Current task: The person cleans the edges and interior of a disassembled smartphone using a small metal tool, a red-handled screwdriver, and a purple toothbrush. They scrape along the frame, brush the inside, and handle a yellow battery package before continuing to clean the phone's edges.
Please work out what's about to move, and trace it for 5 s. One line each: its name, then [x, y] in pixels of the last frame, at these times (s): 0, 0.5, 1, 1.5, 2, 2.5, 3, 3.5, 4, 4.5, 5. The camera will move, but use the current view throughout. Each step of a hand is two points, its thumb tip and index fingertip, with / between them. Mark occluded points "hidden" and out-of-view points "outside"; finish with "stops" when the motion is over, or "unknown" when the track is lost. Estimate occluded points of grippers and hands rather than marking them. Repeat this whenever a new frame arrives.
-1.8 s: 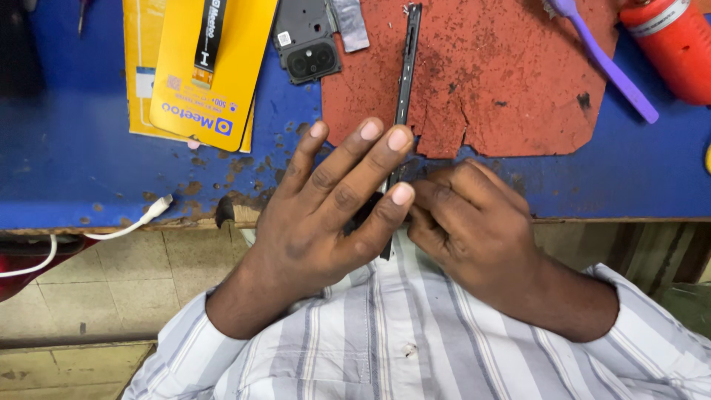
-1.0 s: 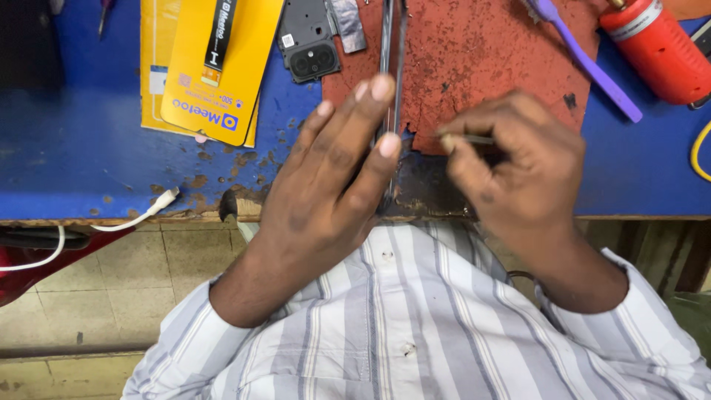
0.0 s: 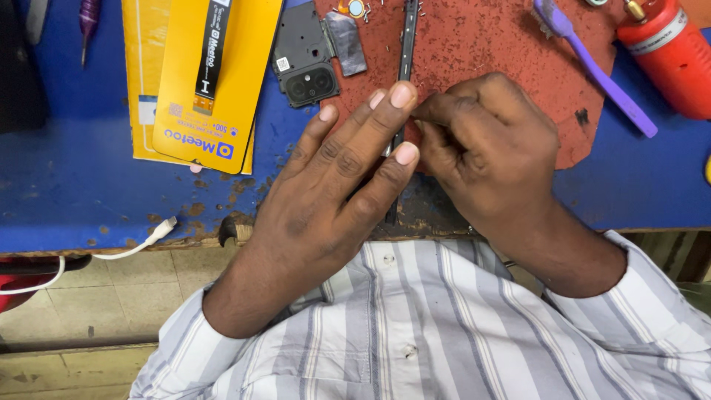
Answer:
right hand: [414, 121]/[425, 107] [409, 151]/[423, 138] [414, 168]/[424, 156] [414, 184]/[420, 172] [414, 179]/[421, 168] [417, 174]/[420, 162] [417, 181]/[419, 167] [416, 185]/[418, 169] [414, 182]/[419, 168] [413, 190]/[416, 173] [414, 197]/[416, 182]

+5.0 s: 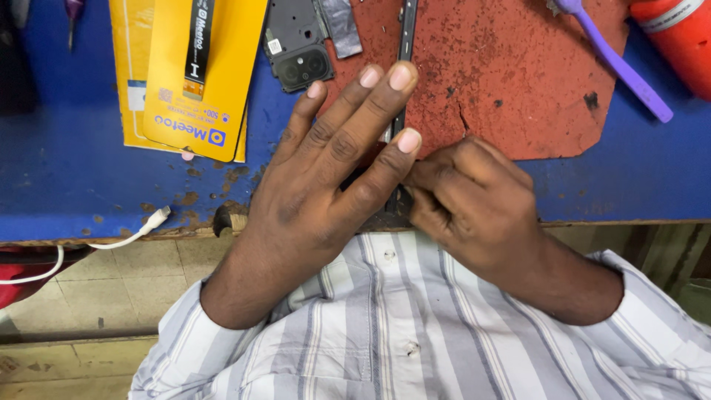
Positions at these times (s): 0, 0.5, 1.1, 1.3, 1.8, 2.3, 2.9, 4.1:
black smartphone frame: [402, 89] [400, 89] [400, 90] [397, 87] [425, 57] [401, 77] [292, 56] [300, 66]
small metal scalpel blade: hidden hidden hidden [406, 185] [451, 146] [460, 154] [498, 87] [498, 87]
purple toothbrush: [609, 53] [609, 53] [609, 53] [609, 53] [609, 53] [609, 53] [589, 18] outside
left hand: [389, 173]/[418, 131] [388, 172]/[414, 132] [390, 173]/[415, 134] [387, 174]/[411, 141] [414, 201]/[381, 156] [358, 54]/outside [265, 39]/outside [257, 23]/outside
right hand: [413, 186]/[415, 169] [412, 181]/[413, 166] [414, 190]/[412, 173] [421, 186]/[422, 177] [467, 149]/[456, 145] [465, 166]/[457, 161] [582, 45]/[597, 9] [466, 50]/[467, 30]

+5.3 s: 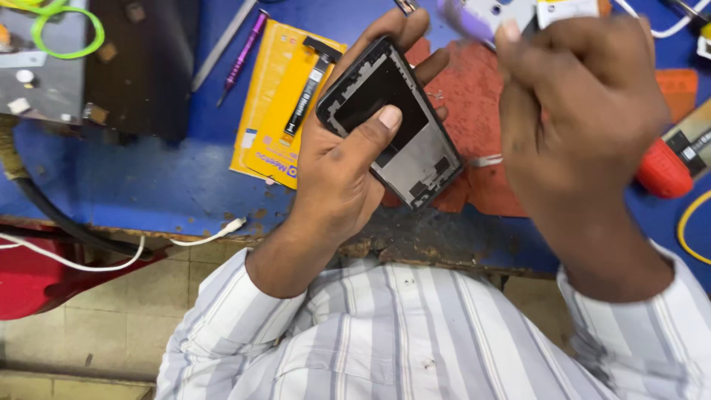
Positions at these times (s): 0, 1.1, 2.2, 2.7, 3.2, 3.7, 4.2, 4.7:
black smartphone frame: [391, 127] [339, 104] [336, 109] [347, 119] [415, 125] [404, 124] [410, 123] [415, 126]
small metal scalpel blade: [489, 161] [489, 161] [489, 161] [489, 161] [482, 163] [506, 169] [530, 175] [457, 163]
purple toothbrush: [505, 47] [479, 165] [424, 189] [568, 148] [553, 175] stops
left hand: [395, 109]/[383, 33] [312, 81]/[287, 17] [188, 112]/[283, 54] [214, 117]/[295, 57] [386, 150]/[395, 63] [379, 163]/[387, 65] [404, 163]/[389, 62] [401, 119]/[407, 93]
right hand: [499, 82]/[489, 69] [463, 157]/[476, 169] [430, 208]/[411, 183] [578, 164]/[572, 151] [493, 169]/[499, 158] [500, 179]/[503, 174] [539, 184]/[534, 163] [465, 168]/[465, 157]

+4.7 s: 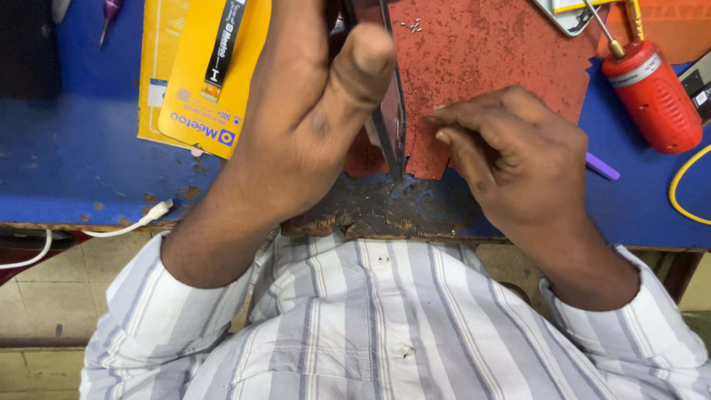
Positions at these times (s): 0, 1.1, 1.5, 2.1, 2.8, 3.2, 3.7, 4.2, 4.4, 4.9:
black smartphone frame: [381, 78] [383, 80] [389, 77] [384, 81] [372, 82] [374, 80] [374, 82] [378, 138] [368, 117] [387, 136]
small metal scalpel blade: [438, 121] [421, 128] [415, 130] [413, 126] [409, 121] [427, 115] [410, 117] [428, 132] [414, 121] hidden
left hand: [356, 69]/[369, 22] [400, 37]/[385, 43] [430, 123]/[408, 74] [393, 54]/[379, 27] [374, 46]/[365, 7] [365, 50]/[357, 7] [371, 51]/[360, 9] [421, 180]/[399, 91] [403, 167]/[380, 68] [418, 227]/[410, 98]
right hand: [447, 128]/[448, 115] [413, 137]/[418, 115] [418, 132]/[420, 114] [417, 126]/[420, 105] [422, 130]/[420, 113] [425, 115]/[428, 106] [428, 128]/[427, 115] [420, 137]/[426, 119] [421, 122]/[428, 111] [418, 145]/[428, 128]

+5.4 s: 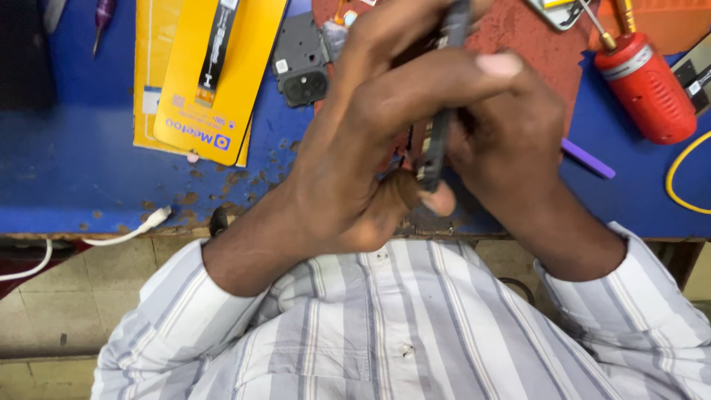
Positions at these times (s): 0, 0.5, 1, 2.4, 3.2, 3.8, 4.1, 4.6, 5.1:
black smartphone frame: [438, 106] [416, 138] [409, 147] [428, 177] [429, 174] [352, 136] [367, 184] [361, 195] [359, 200]
small metal scalpel blade: hidden hidden hidden hidden hidden [500, 157] [464, 156] [358, 178] [340, 193]
left hand: [463, 212]/[465, 79] [448, 228]/[449, 128] [437, 229]/[433, 137] [417, 256]/[430, 312] [422, 253]/[436, 275] [354, 232]/[257, 64] [293, 101]/[390, 43] [335, 86]/[425, 91] [344, 92]/[431, 101]
right hand: [439, 110]/[447, 96] [421, 158]/[437, 141] [420, 136]/[438, 121] [439, 129]/[443, 116] [435, 222]/[446, 209] [505, 160]/[507, 145] [467, 167]/[478, 134] [356, 181]/[366, 163] [346, 197]/[357, 180]

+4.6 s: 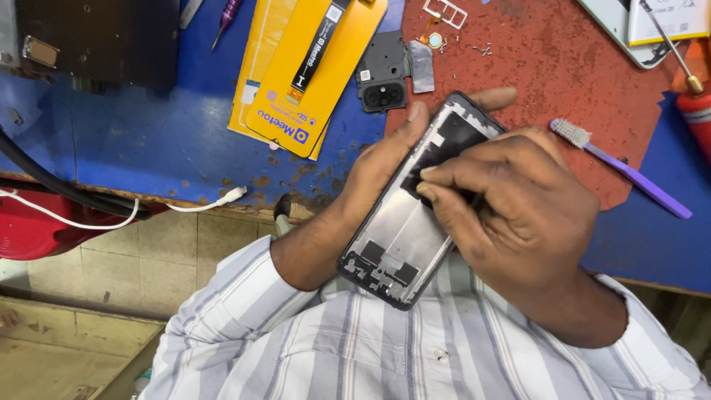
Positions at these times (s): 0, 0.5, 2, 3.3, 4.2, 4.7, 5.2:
black smartphone frame: [422, 200] [420, 204] [423, 206] [424, 205] [420, 208] [422, 211] [431, 217]
small metal scalpel blade: [427, 183] [407, 194] [425, 177] hidden [443, 158] [456, 146] [473, 126]
left hand: [418, 98]/[499, 112] [425, 104]/[503, 122] [424, 107]/[497, 133] [423, 107]/[498, 129] [429, 110]/[498, 124] [428, 118]/[489, 130] [429, 131]/[480, 130]
right hand: [423, 185]/[438, 170] [412, 199]/[426, 185] [426, 181]/[440, 175] [436, 174]/[456, 168] [447, 166]/[464, 163] [458, 152]/[478, 147] [481, 125]/[498, 126]

